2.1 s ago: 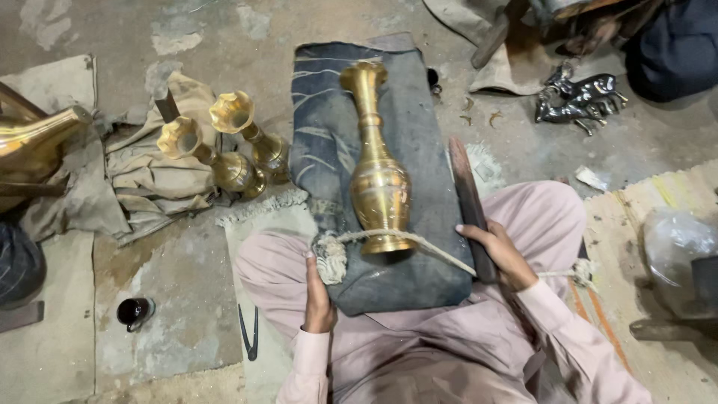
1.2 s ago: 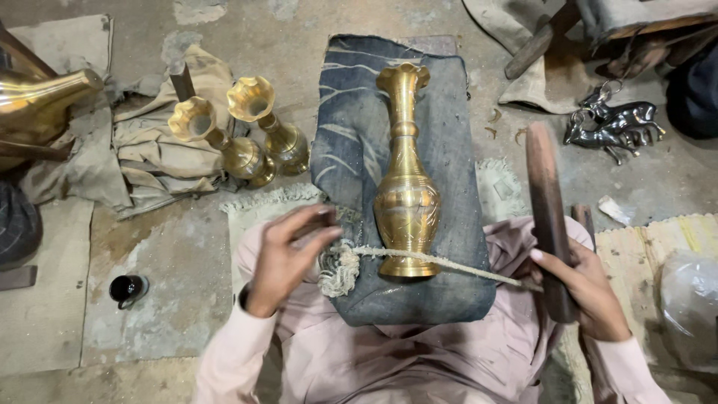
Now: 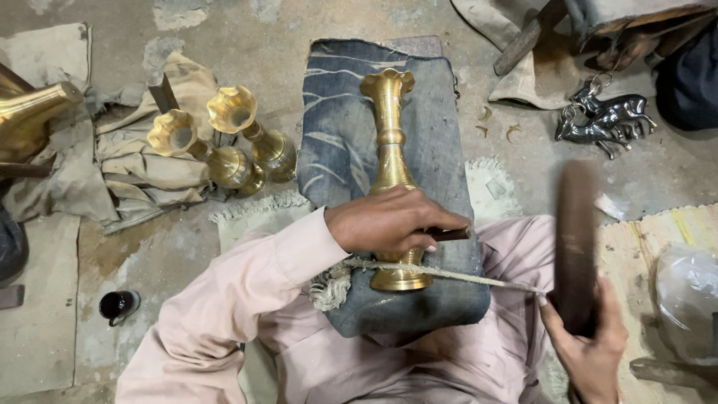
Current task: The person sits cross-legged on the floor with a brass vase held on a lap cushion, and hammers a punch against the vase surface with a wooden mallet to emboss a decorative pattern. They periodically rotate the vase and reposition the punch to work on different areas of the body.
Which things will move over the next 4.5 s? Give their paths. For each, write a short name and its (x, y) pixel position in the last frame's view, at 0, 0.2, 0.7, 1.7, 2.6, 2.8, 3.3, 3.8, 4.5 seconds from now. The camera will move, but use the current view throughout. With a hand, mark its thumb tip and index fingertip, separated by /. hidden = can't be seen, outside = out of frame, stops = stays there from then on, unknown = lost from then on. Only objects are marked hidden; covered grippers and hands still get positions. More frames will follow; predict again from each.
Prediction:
dark wooden mallet stick: (576, 247) (531, 267) (513, 245) (482, 214) (457, 222) (459, 211) (508, 188) (552, 223) (590, 210)
small metal punch: (447, 235) (446, 238) (436, 229) (382, 232) (376, 255) (379, 243) (415, 221) (424, 208) (442, 210)
left hand: (436, 254)/(470, 224) (435, 257)/(470, 232) (428, 244)/(450, 218) (398, 235)/(390, 220) (396, 240)/(380, 228) (402, 236)/(392, 231) (419, 235)/(416, 211) (431, 227)/(431, 197) (436, 230)/(452, 194)
right hand: (550, 304)/(604, 273) (540, 308)/(581, 276) (552, 286)/(570, 255) (581, 244)/(538, 197) (583, 230)/(510, 193) (582, 220)/(510, 192) (558, 244)/(565, 174) (578, 276)/(600, 232) (595, 266)/(641, 229)

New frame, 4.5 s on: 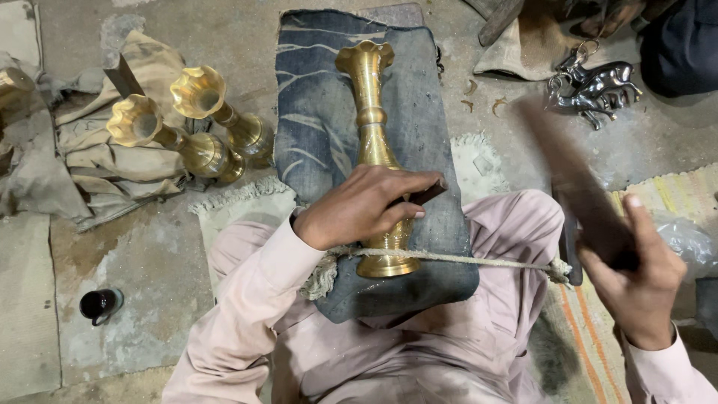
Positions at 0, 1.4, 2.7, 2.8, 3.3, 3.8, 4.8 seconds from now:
dark wooden mallet stick: (578, 185) (529, 192) (470, 134) (440, 140) (418, 131) (433, 153) (436, 147)
small metal punch: (426, 193) (419, 198) (352, 205) (354, 205) (359, 203) (365, 204) (368, 197)
left hand: (421, 214)/(437, 175) (415, 217)/(429, 182) (374, 207)/(355, 187) (375, 209)/(355, 189) (375, 208)/(362, 194) (380, 210)/(370, 199) (383, 201)/(375, 191)
right hand: (582, 243)/(630, 203) (538, 248)/(553, 204) (574, 168)/(555, 105) (561, 185)/(522, 123) (532, 179)/(503, 107) (532, 187)/(504, 132) (550, 186)/(521, 129)

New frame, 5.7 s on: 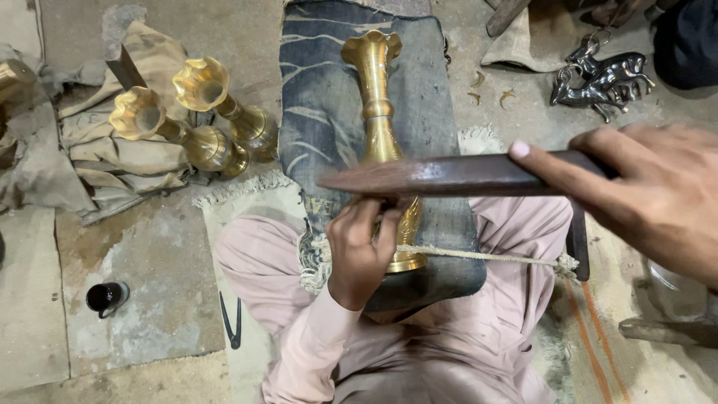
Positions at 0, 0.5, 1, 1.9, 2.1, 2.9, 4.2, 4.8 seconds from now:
dark wooden mallet stick: (466, 175) (458, 164) (459, 153) (474, 186) (457, 163) (492, 187) (536, 213) (568, 166)
small metal punch: (384, 205) (386, 196) (387, 195) (386, 215) (390, 209) (384, 194) (435, 184) (429, 188)
left hand: (394, 206)/(394, 199) (398, 206)/(392, 194) (398, 206)/(390, 193) (401, 215)/(403, 208) (402, 212)/(393, 209) (391, 202)/(394, 188) (424, 204)/(448, 167) (421, 208)/(437, 171)
right hand: (575, 198)/(525, 145) (572, 195)/(552, 134) (570, 197)/(552, 130) (580, 202)/(532, 159) (577, 206)/(555, 143) (586, 227)/(582, 167) (544, 252)/(562, 205) (547, 238)/(584, 196)

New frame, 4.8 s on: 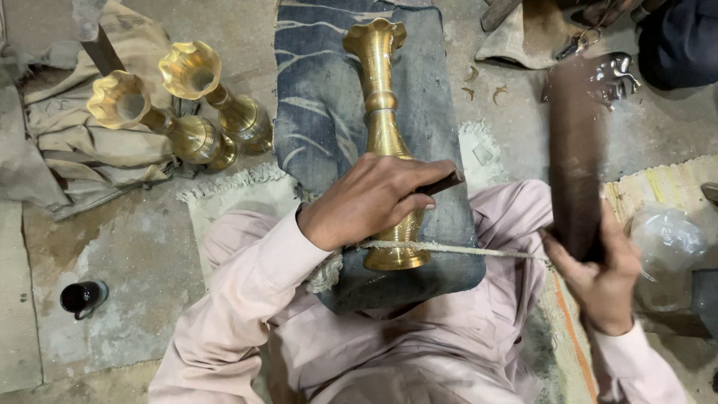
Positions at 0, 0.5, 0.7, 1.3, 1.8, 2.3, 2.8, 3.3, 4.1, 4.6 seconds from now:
dark wooden mallet stick: (576, 163) (543, 206) (545, 205) (566, 190) (501, 207) (558, 195) (541, 206) (628, 181) (496, 169) (494, 184)
small metal punch: (441, 184) (437, 187) (434, 186) (435, 196) (429, 199) (427, 203) (433, 189) (441, 193) (387, 194) (410, 195)
left hand: (433, 205)/(450, 167) (429, 209)/(448, 169) (426, 208)/(444, 167) (426, 215)/(449, 180) (425, 216)/(442, 191) (419, 220)/(437, 188) (429, 214)/(444, 176) (432, 214)/(454, 177) (404, 204)/(390, 185) (414, 207)/(409, 192)
right hand: (552, 235)/(591, 193) (539, 244)/(558, 206) (542, 244)/(575, 202) (537, 254)/(583, 211) (536, 252)/(558, 210) (548, 244)/(592, 202) (543, 261)/(578, 222) (569, 246)/(619, 211) (605, 202)/(613, 148) (581, 221)/(564, 177)

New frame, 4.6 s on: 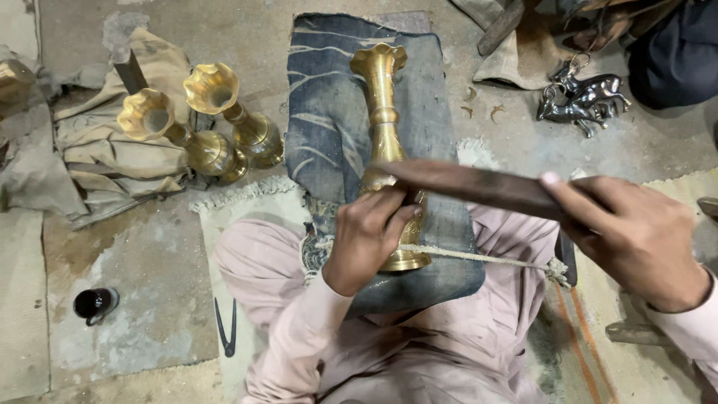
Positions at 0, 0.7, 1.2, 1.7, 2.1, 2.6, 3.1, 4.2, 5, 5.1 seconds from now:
brass vase with fluted rim: (388, 155) (391, 160) (393, 155) (396, 169) stops
dark wooden mallet stick: (488, 189) (506, 224) (511, 222) (526, 194) (528, 182) (506, 177) (434, 156) (422, 205) (432, 153) (436, 174)
small metal punch: (411, 198) (361, 123) (360, 119) (355, 219) (373, 206) (387, 198) (381, 205) (375, 239) (384, 200) (384, 208)
left hand: (415, 208)/(410, 195) (384, 131)/(373, 128) (392, 132)/(365, 132) (375, 226)/(368, 199) (395, 216)/(390, 187) (399, 215)/(395, 189) (396, 217)/(385, 199) (392, 229)/(382, 226) (396, 214)/(391, 194) (396, 213)/(398, 199)
right hand: (570, 223)/(550, 180) (490, 287)/(499, 269) (495, 281)/(503, 262) (516, 283)/(513, 252) (520, 273)/(526, 245) (582, 215)/(560, 149) (515, 196)/(494, 125) (540, 188)/(463, 163) (535, 189)/(523, 136) (535, 193)/(508, 139)

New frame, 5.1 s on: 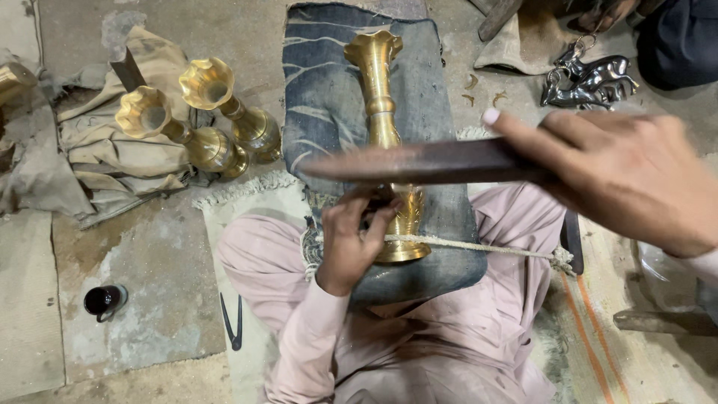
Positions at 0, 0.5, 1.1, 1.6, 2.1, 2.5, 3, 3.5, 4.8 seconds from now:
dark wooden mallet stick: (432, 163) (389, 158) (405, 159) (429, 179) (420, 186) (496, 192) (517, 257) (517, 230) (462, 161)
small metal punch: (380, 199) (371, 205) (382, 208) (383, 214) (382, 227) (413, 206) (454, 223) (448, 205) (386, 197)
left hand: (392, 203)/(394, 189) (386, 207)/(379, 193) (396, 210)/(385, 205) (392, 214)/(393, 204) (394, 221)/(388, 219) (417, 218)/(423, 204) (427, 227)/(461, 222) (430, 199)/(470, 207) (391, 212)/(387, 194)
right hand: (533, 178)/(503, 124) (523, 162)/(462, 122) (518, 185)/(491, 122) (547, 167)/(483, 134) (531, 196)/(503, 139) (532, 207)/(543, 154) (489, 264)/(523, 236) (496, 263)/(538, 234) (551, 195)/(528, 123)

